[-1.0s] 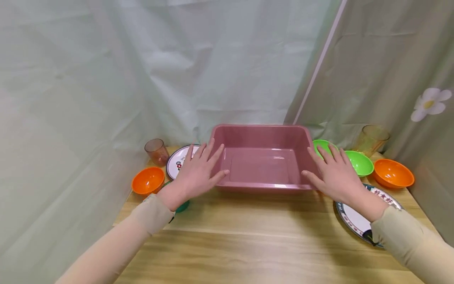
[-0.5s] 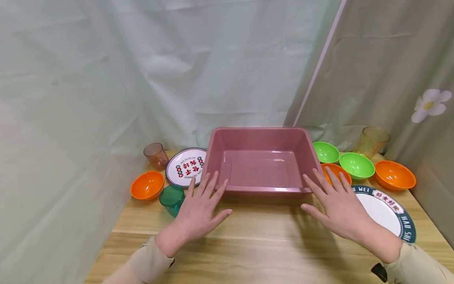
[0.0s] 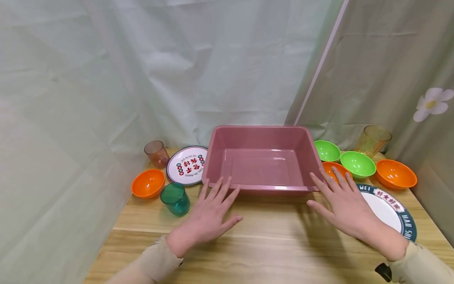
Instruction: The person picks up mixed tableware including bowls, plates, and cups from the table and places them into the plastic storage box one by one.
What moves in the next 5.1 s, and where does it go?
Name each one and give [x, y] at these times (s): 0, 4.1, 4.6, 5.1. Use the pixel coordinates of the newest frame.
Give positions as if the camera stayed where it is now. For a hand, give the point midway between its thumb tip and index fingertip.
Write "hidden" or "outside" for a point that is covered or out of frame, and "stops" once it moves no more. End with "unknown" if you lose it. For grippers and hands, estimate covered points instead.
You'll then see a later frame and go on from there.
left hand: [234, 202] [340, 247] [312, 222] unknown

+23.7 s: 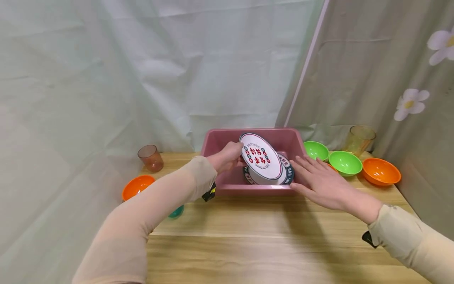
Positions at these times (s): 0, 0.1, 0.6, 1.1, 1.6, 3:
white plate with red characters: hidden [262, 157] [267, 160] [268, 161] [267, 160] [274, 144]

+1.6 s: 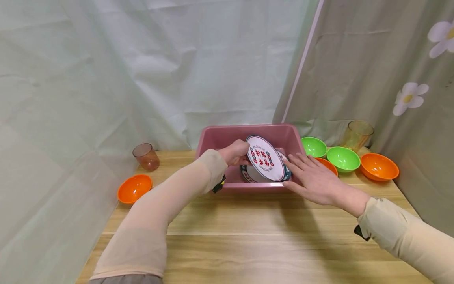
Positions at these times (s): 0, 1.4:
white plate with red characters: [265, 158] [271, 141]
left hand: [244, 149] [242, 135]

